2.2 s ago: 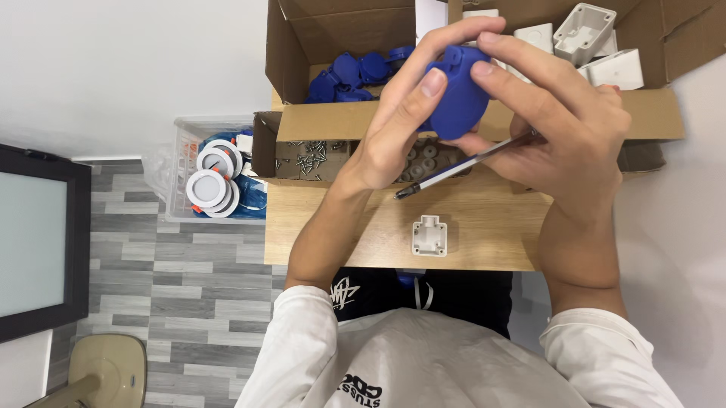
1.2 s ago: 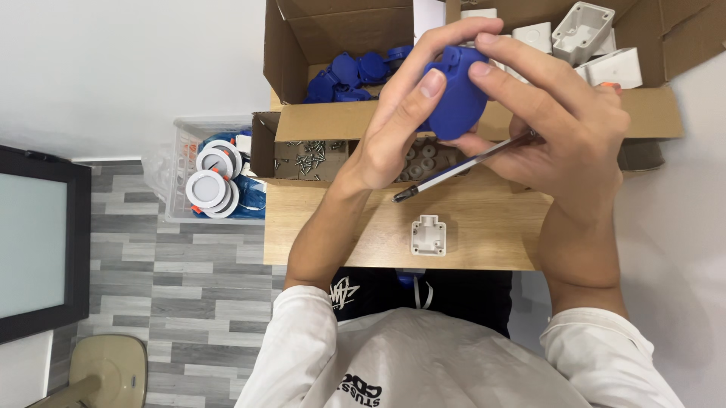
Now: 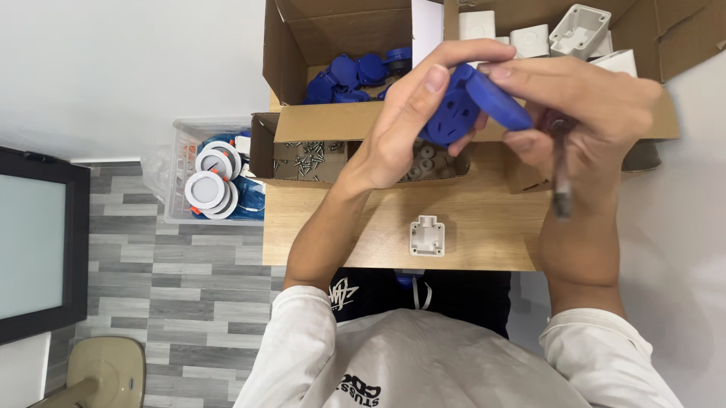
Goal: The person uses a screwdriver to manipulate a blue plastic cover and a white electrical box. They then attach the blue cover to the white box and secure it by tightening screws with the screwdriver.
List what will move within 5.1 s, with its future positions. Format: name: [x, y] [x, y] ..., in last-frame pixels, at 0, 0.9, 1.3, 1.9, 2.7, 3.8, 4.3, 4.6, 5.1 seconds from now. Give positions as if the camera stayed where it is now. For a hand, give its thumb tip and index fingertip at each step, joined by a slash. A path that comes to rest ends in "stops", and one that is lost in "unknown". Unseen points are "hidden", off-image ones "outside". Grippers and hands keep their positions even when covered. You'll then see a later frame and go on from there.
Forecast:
orange-handled screwdriver: [559, 134] [621, 120] [619, 124] [618, 124] [616, 126] [611, 127] [587, 136] [578, 138] [538, 149]
left hand: [441, 72]/[505, 55] [436, 71]/[516, 61] [438, 72]/[518, 62] [436, 74]/[517, 64] [437, 75]/[519, 64] [435, 76]/[517, 66] [436, 75]/[515, 65] [437, 77]/[514, 61] [433, 79]/[502, 45]
right hand: [514, 136]/[499, 74] [571, 98]/[520, 89] [570, 99]/[526, 101] [570, 100]/[520, 87] [570, 102]/[532, 113] [566, 103]/[523, 103] [556, 125]/[510, 98] [545, 131]/[512, 81] [467, 151]/[492, 85]

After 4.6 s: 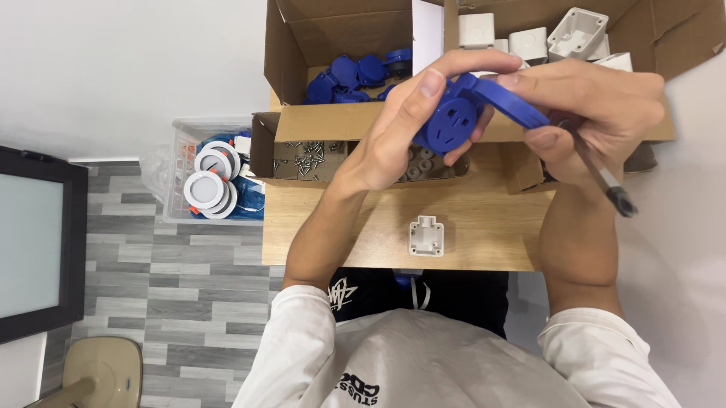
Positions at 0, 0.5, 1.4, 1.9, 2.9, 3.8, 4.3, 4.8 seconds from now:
blue socket with hinged cover: [461, 112] [464, 106] [454, 103] [451, 90] [465, 98] [465, 80] [463, 80] [456, 80]
orange-handled screwdriver: [576, 138] [536, 149] [528, 149] [561, 143] [554, 133] [560, 131] [563, 133] [561, 138]
left hand: [437, 77]/[513, 62] [434, 79]/[501, 46] [430, 91]/[493, 31] [436, 91]/[482, 27] [482, 126]/[475, 40] [454, 112]/[460, 49] [463, 117]/[459, 31] [445, 106]/[456, 47]
right hand: [544, 131]/[511, 82] [467, 151]/[491, 86] [452, 147]/[483, 90] [526, 125]/[512, 85] [499, 97]/[504, 65] [519, 107]/[512, 39] [494, 93]/[514, 64] [502, 105]/[517, 55]

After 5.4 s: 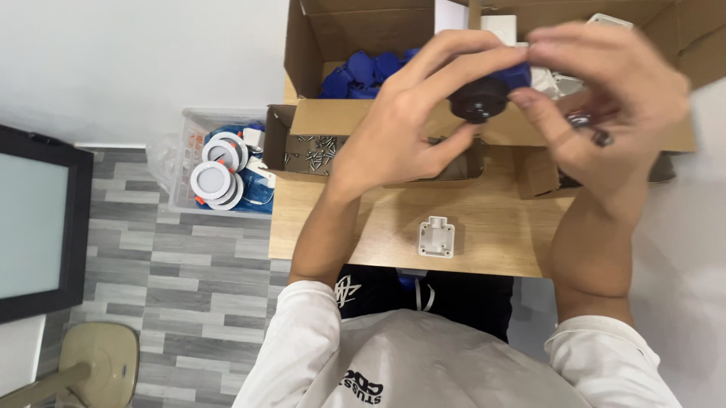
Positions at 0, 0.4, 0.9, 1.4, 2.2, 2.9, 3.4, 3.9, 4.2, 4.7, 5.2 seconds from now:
blue socket with hinged cover: [485, 91] [395, 49] [330, 29] hidden hidden hidden hidden hidden hidden hidden hidden
white electrical box: [437, 238] [437, 238] [427, 242] [426, 222] [536, 131] [560, 133] [544, 132] [539, 131] [537, 129] [541, 128] [545, 127]
orange-handled screwdriver: [584, 122] [534, 173] [446, 226] [458, 212] [568, 190] [579, 187] [577, 186] [576, 183] [574, 183] [586, 188] [611, 164]
left hand: [469, 122]/[518, 55] [433, 67]/[389, 22] [341, 36]/[324, 14] [343, 12]/[320, 11] [512, 178]/[518, 71] [487, 171]/[518, 67] [476, 169]/[501, 64] [476, 170]/[504, 60] [473, 167]/[506, 58] [477, 157]/[515, 69] [476, 126]/[527, 66]
right hand: [516, 77]/[536, 47] [513, 177]/[483, 157] [436, 263]/[438, 234] [442, 237]/[415, 209] [501, 162]/[523, 117] [503, 180]/[553, 105] [502, 174]/[550, 102] [502, 165]/[546, 106] [502, 166]/[543, 103] [512, 170]/[556, 73] [536, 132]/[533, 48]

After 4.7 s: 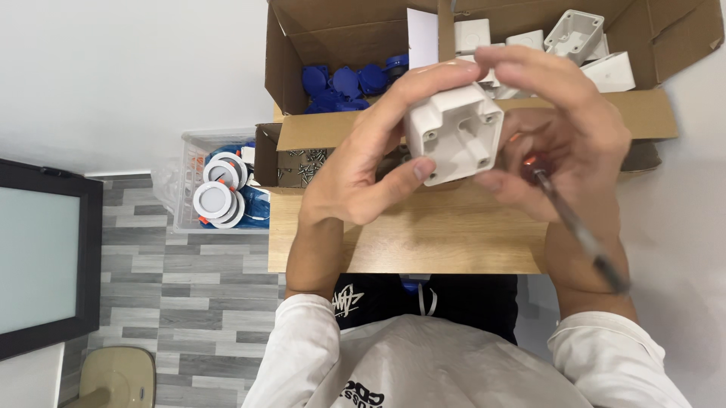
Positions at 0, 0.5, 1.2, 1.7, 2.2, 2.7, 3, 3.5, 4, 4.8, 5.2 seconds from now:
white electrical box: [454, 133] [457, 133] [470, 156] [469, 158] [467, 154] [465, 151] [465, 149] [463, 148] [464, 147] [469, 151] [463, 139]
orange-handled screwdriver: [544, 181] [567, 156] [537, 165] [535, 158] [519, 139] [517, 131] [517, 130] [511, 123] [511, 123] [543, 155] [513, 180]
left hand: [433, 160]/[463, 74] [428, 131]/[478, 69] [443, 130]/[483, 111] [447, 134]/[479, 116] [447, 129]/[472, 111] [445, 127]/[472, 106] [445, 127]/[472, 105] [444, 126]/[469, 100] [445, 125]/[472, 102] [441, 129]/[479, 95] [428, 115]/[468, 81]
right hand: [475, 169]/[503, 73] [493, 131]/[483, 51] [470, 148]/[447, 101] [466, 143]/[446, 108] [464, 139]/[442, 108] [462, 136]/[439, 109] [463, 137]/[440, 111] [463, 133]/[437, 114] [464, 130]/[434, 109] [475, 142]/[446, 99] [445, 171]/[451, 85]

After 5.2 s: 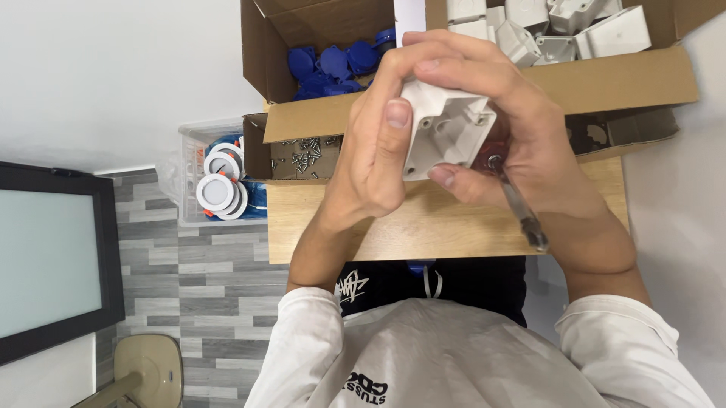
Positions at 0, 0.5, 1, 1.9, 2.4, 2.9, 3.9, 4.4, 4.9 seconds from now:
white electrical box: [445, 129] [450, 124] [449, 127] [460, 130] [466, 125] [470, 115] [477, 125] stops
orange-handled screwdriver: [501, 173] [490, 166] [497, 160] [620, 141] [605, 153] [517, 159] [529, 156] stops
left hand: [398, 107]/[450, 61] [405, 100]/[450, 53] [403, 101]/[450, 61] [422, 164]/[425, 74] [458, 159]/[461, 74] [480, 145]/[478, 91] [479, 143]/[485, 112] [479, 140]/[484, 110] [481, 142]/[485, 106]
right hand: [427, 165]/[427, 69] [419, 160]/[428, 65] [410, 164]/[423, 79] [530, 118]/[497, 62] [512, 128]/[493, 45] [455, 145]/[464, 24] [466, 140]/[468, 57] stops

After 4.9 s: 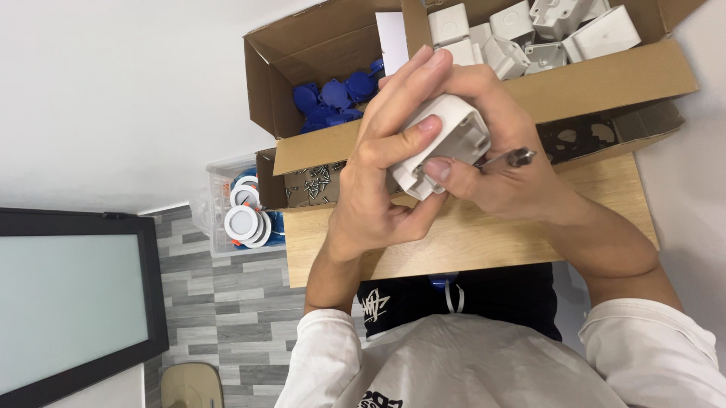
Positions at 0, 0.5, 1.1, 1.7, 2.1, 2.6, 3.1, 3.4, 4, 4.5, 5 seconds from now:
orange-handled screwdriver: [495, 164] [495, 158] [491, 153] [491, 159] [483, 161] [479, 160] [483, 160] [479, 172] [476, 176] [476, 178] [474, 171]

